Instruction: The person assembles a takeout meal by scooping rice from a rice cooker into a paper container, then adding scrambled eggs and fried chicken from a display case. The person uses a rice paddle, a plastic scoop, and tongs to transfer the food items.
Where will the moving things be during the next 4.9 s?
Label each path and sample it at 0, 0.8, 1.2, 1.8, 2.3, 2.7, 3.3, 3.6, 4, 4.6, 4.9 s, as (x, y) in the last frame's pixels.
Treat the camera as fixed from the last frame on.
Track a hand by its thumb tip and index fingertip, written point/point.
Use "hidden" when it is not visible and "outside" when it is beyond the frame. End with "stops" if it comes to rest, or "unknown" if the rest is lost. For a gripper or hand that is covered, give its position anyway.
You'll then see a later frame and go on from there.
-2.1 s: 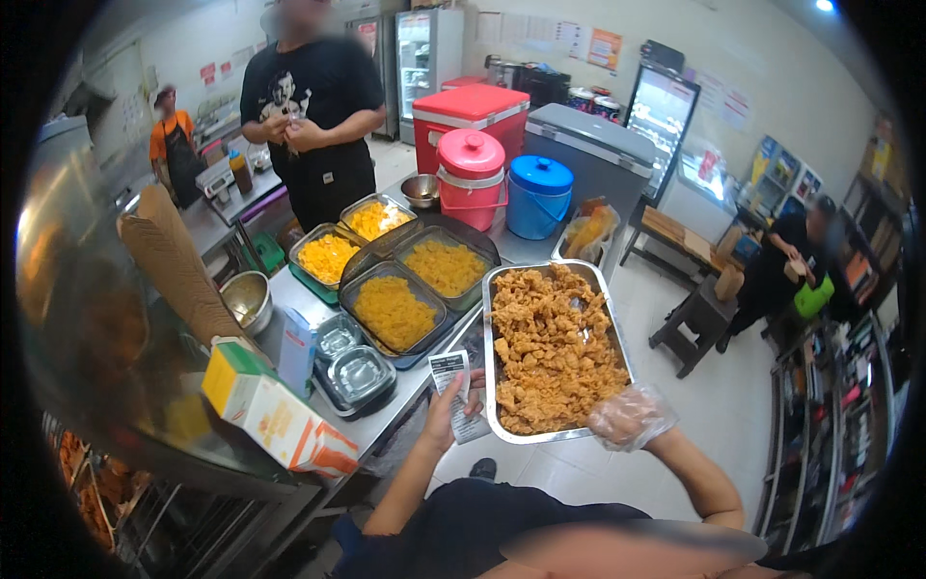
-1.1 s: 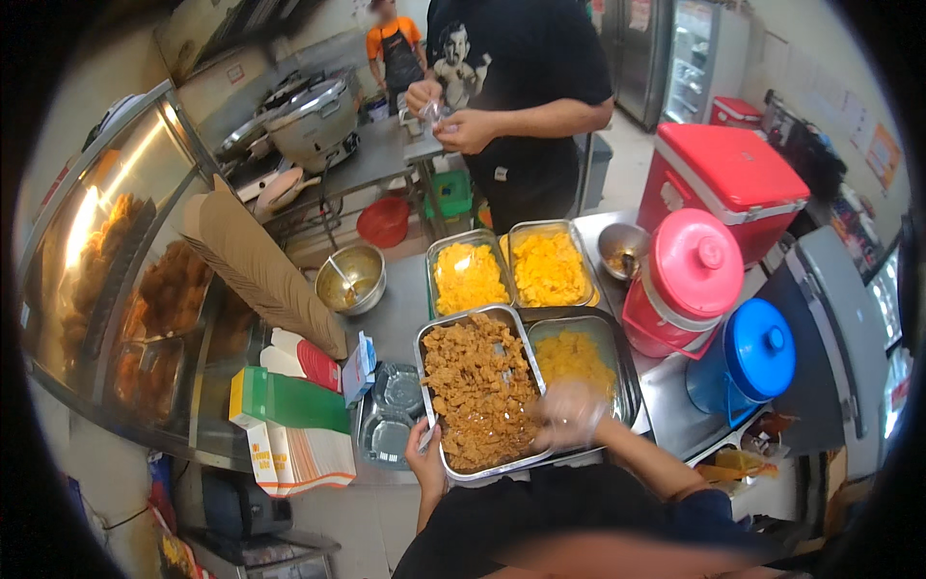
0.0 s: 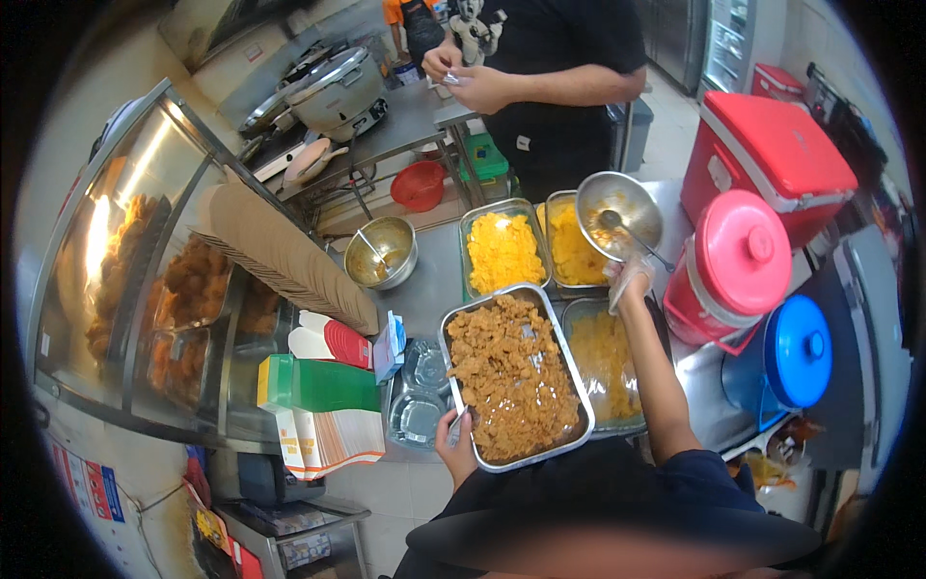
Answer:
metal tray of fried chicken bites: (514, 378) (520, 371) (522, 367) stops
white paper order slip: (454, 428) (464, 410) (465, 408) (469, 403) stops
small steel mixing bowl: (618, 216) (651, 306) (662, 305) (650, 314) stops
black spoon: (632, 236) (669, 328) (668, 329) (607, 365) stops
handful of fried chicken bites: hidden hidden hidden hidden hidden hidden hidden (501, 330) (506, 318) (519, 323) (526, 319)
left hand: (466, 417)/(460, 412) (475, 401)/(465, 396) (476, 399)/(469, 395) (481, 394)/(475, 387) stops
right hand: (631, 252)/(626, 254) (681, 342)/(679, 350) (686, 341)/(689, 347) (672, 337)/(676, 339) (485, 351)/(469, 306) (497, 367)/(478, 328) (500, 355)/(491, 329) (508, 349)/(497, 332) (507, 318)/(509, 304) (539, 292)/(538, 284) (539, 295)/(540, 285)

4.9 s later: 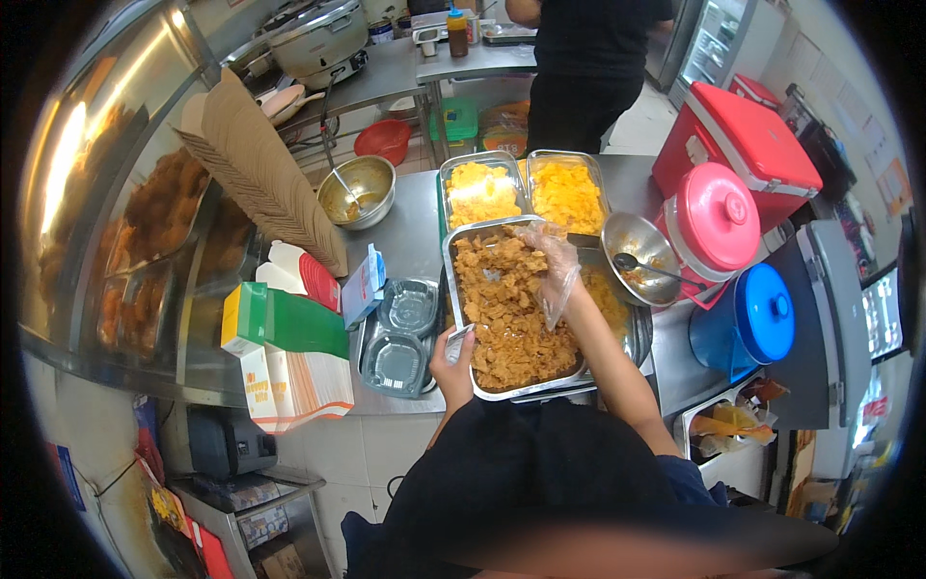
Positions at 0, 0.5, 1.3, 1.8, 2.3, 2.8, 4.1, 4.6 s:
handful of fried chicken bites: (527, 253) (592, 234) (645, 276) (638, 281) stops
handful of fried chicken bites: hidden hidden hidden hidden hidden hidden (509, 271) (564, 227)
right hand: (530, 238)/(528, 231) (600, 210)/(591, 207) (639, 270)/(645, 258) (650, 260)/(653, 257) (638, 237)/(642, 228) (510, 247)/(502, 230) (519, 285)/(509, 250) (565, 218)/(561, 212)

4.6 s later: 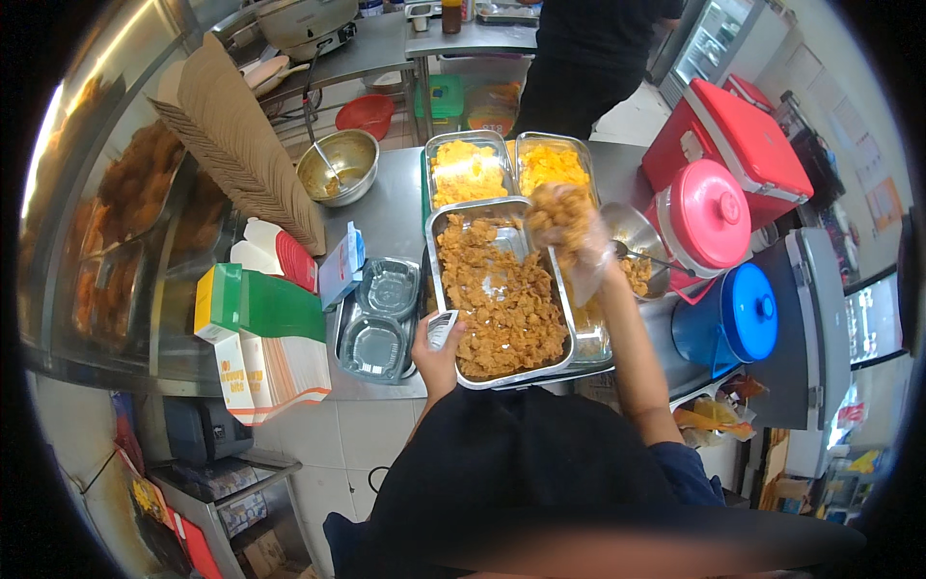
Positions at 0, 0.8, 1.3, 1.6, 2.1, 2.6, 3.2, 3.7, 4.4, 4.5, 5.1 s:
white paper order slip: (440, 329) (436, 330) (439, 329) (440, 328) (443, 327) (438, 326) (443, 326) (442, 326) (434, 328) (433, 328) (419, 325)
handful of fried chicken bites: (558, 214) (627, 259) (627, 259) (627, 259) (627, 259) (627, 259) (627, 259) hidden hidden hidden hidden
handful of fried chicken bites: hidden hidden hidden hidden (485, 267) (507, 251) (526, 249) (633, 247) (631, 256) stops
left hand: (461, 323)/(443, 316) (459, 324)/(440, 316) (459, 324)/(441, 316) (460, 323)/(443, 315) (462, 321)/(445, 313) (457, 320)/(439, 313) (461, 319)/(445, 312) (460, 319)/(444, 313) (453, 321)/(438, 315) (452, 322)/(438, 315) (439, 320)/(426, 316)
right hand: (559, 205)/(554, 198) (645, 266)/(646, 237) (644, 241)/(645, 231) (495, 256)/(491, 229) (488, 287)/(480, 256) (493, 265)/(500, 248) (521, 238)/(532, 233) (644, 223)/(652, 221) (626, 292)/(630, 281) (619, 294)/(624, 286) (550, 317)/(550, 316)

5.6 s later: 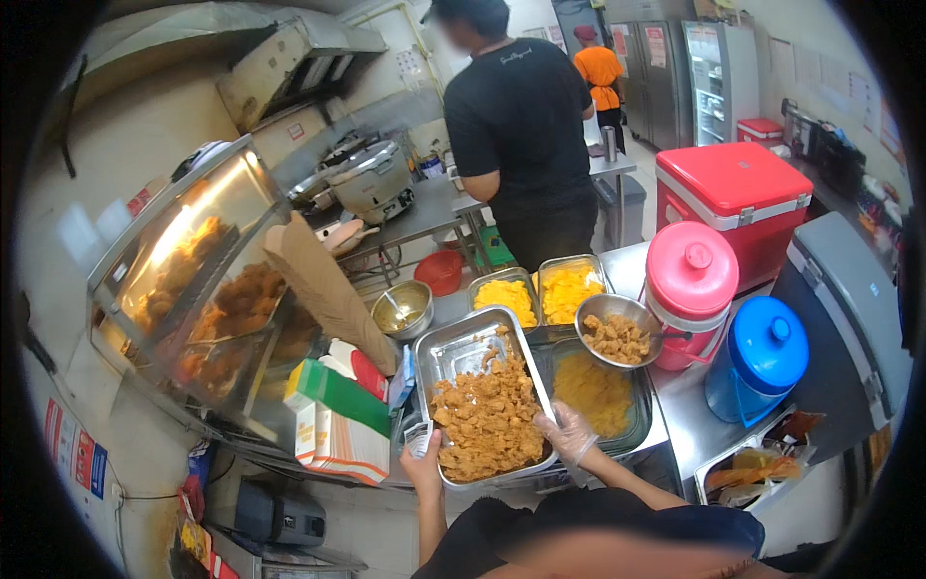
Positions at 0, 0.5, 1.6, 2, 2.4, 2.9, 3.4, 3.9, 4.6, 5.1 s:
metal tray of fried chicken bites: (483, 397) (367, 538) (147, 315) (162, 303) (167, 316) hidden hidden hidden hidden hidden
white paper order slip: (418, 440) outside hidden hidden hidden hidden (431, 514) (548, 383) (563, 329) (566, 367)
left hand: (435, 431)/(427, 429) outside outside (290, 522)/(297, 523) (272, 483)/(279, 485) (302, 496)/(308, 500) (449, 505)/(450, 512) (557, 388)/(564, 384) (578, 323)/(571, 328) (571, 354)/(573, 358)
right hand: (540, 420)/(541, 420) (419, 535)/(423, 532) (138, 292)/(145, 293) (155, 294)/(162, 286) (176, 300)/(179, 291) (188, 421)/(188, 416) (423, 557)/(431, 552) (595, 526)/(596, 524) (814, 486)/(813, 484) (809, 455)/(809, 449)

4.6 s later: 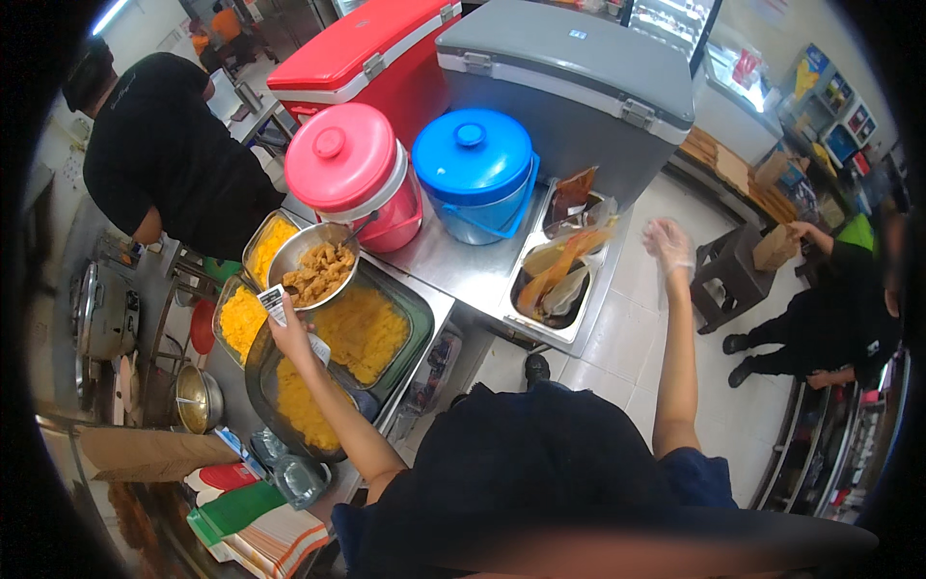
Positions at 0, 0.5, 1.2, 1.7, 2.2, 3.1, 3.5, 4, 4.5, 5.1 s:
white paper order slip: (279, 310) (312, 336) (447, 340) (455, 327) (369, 350) (392, 270) (367, 365) (407, 264) (446, 209) (394, 291)
small steel mixing bowl: (314, 266) (320, 276) (457, 288) (467, 284) stops
plastic bag of brown sauce: (583, 221) (583, 221) (583, 221) (583, 221) (583, 221) (583, 221) (583, 223) (582, 226) (582, 228) (593, 203)
handful of fried chicken bites: (318, 272) (328, 278) (462, 291) stops
left hand: (284, 294)/(287, 302) (305, 321)/(310, 323) (450, 331)/(448, 324) (456, 321)/(454, 319) (361, 329)/(374, 297) (393, 253)/(392, 232) (342, 379)/(331, 337) (444, 250)/(384, 213) (476, 225)/(463, 168) (425, 290)/(410, 265)
right hand: (652, 225)/(650, 224) (620, 205)/(615, 200) (602, 300)/(594, 304) (610, 303)/(616, 288) (723, 367)/(774, 248) (730, 271)/(718, 175) (534, 173)/(507, 136) (571, 201)/(561, 185) (610, 234)/(607, 217) (608, 178)/(607, 173)

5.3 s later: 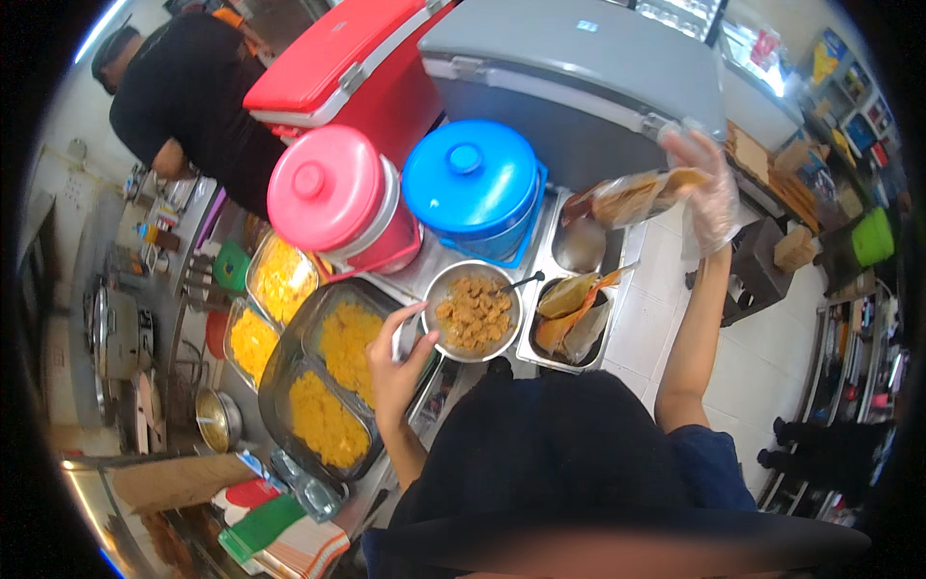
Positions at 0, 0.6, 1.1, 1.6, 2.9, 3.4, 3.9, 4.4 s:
white paper order slip: (407, 337) (496, 295) (402, 326) (397, 349) (463, 348) (470, 349) (454, 356) (447, 408)
black spoon: (519, 284) (481, 290) (414, 301) (425, 314) stops
plastic bag of brown sauce: (632, 198) (678, 200) (669, 198) (659, 196) (604, 244) (579, 252) stops
left hand: (435, 336)/(421, 312) (529, 279)/(534, 271) (397, 324)/(391, 313) (397, 346)/(392, 340) (475, 349)/(454, 339) (484, 351)/(453, 335) (468, 357)/(463, 348) (458, 403)/(450, 395)
right hand: (664, 179)/(662, 170) (723, 198)/(722, 192) unknown

